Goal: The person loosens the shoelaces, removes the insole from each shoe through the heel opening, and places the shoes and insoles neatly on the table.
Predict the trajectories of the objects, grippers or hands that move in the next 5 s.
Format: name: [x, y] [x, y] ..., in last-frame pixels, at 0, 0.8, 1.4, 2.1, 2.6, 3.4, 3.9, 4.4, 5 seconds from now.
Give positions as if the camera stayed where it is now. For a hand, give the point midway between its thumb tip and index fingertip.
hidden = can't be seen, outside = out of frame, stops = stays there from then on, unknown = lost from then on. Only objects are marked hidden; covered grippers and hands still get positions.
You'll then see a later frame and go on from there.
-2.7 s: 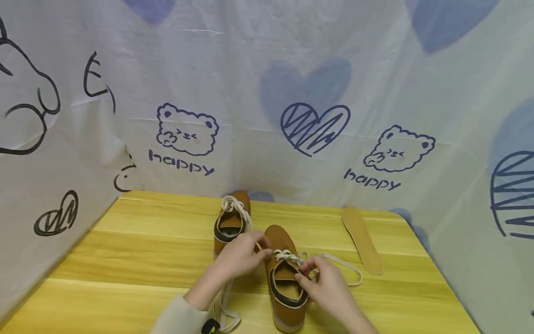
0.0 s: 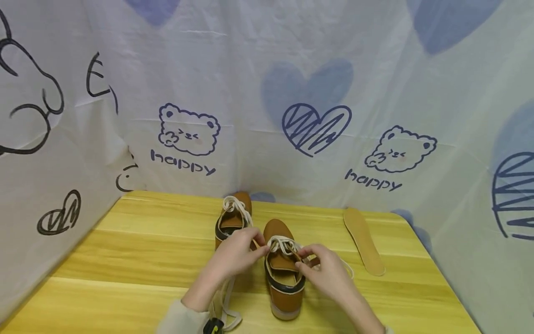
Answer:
brown lace-up shoe: [283, 267] [284, 268] [294, 278] [283, 283] [266, 279] stops
tan insole: [285, 277] [285, 277] [305, 286] [310, 282] [295, 275] stops
left hand: [266, 243] [267, 238] [266, 259] [263, 277] [250, 270] stops
right hand: [293, 255] [289, 285] [311, 285] [319, 264] [301, 254] [288, 253] [289, 259] [289, 262] [289, 263]

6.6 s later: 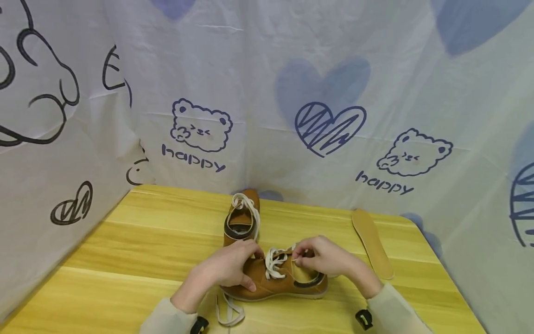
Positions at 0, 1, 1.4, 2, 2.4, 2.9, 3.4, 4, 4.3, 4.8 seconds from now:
tan insole: [304, 273] [305, 271] [308, 270] [306, 271] [304, 270] [303, 270] [304, 271] [307, 270] [310, 269] [318, 268]
right hand: [292, 257] [299, 254] [310, 251] [304, 269] [303, 274] [305, 275] [309, 273] [317, 272] [324, 271] [333, 270]

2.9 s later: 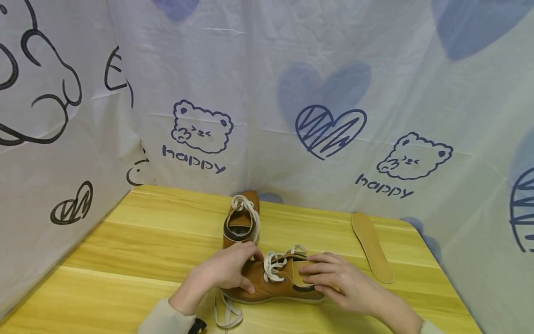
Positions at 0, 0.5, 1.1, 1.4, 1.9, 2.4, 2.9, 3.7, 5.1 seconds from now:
tan insole: [302, 273] [303, 273] [306, 273] [310, 272] [317, 271] [324, 270] [335, 269] [349, 270] [400, 231]
right hand: [304, 277] [308, 275] [316, 274] [323, 273] [332, 273] [341, 272] [354, 271] [376, 271] [410, 243]

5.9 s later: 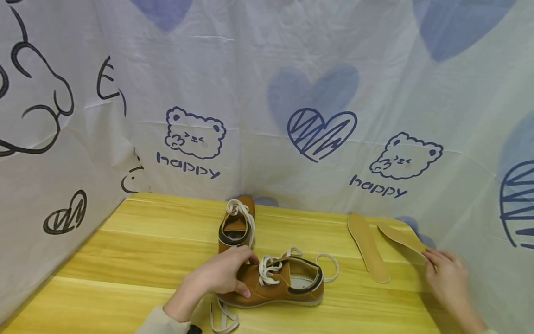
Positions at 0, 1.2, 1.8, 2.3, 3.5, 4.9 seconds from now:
brown lace-up shoe: [270, 286] [271, 285] [271, 286] [271, 286] [298, 291] [283, 263]
tan insole: [407, 242] [397, 247] [401, 249] stops
left hand: [254, 274] [254, 274] [254, 276] [254, 276] [276, 276] [273, 271]
right hand: [415, 250] [389, 251] [347, 241] [304, 263] [322, 275] [295, 267]

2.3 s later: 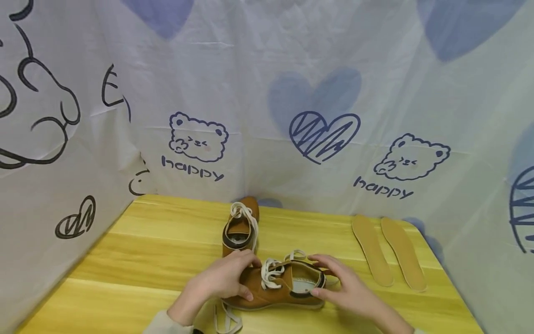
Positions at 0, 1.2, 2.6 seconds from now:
brown lace-up shoe: [274, 289] [301, 294] [286, 266]
left hand: [257, 278] [279, 278] [275, 274]
right hand: [306, 266] [324, 278] [297, 270]

